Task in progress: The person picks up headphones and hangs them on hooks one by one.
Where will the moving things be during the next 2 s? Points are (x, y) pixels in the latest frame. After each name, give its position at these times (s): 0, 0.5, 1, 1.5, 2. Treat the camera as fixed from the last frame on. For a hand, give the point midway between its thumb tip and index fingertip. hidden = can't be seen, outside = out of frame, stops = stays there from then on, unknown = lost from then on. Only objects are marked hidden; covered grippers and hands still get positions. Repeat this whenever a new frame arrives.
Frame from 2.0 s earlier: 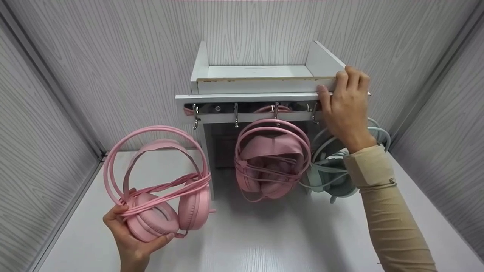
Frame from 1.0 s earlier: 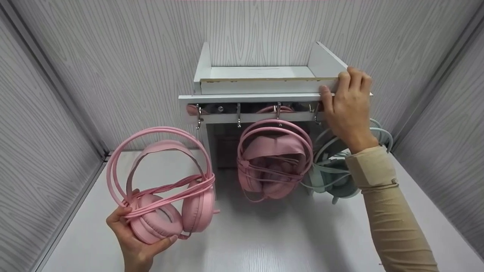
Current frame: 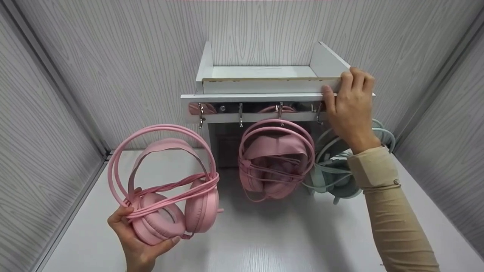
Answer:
pink headphones: (166, 190) (169, 190) (172, 189) (174, 186) (176, 184)
left hand: (154, 216) (157, 216) (159, 214) (161, 212) (163, 211)

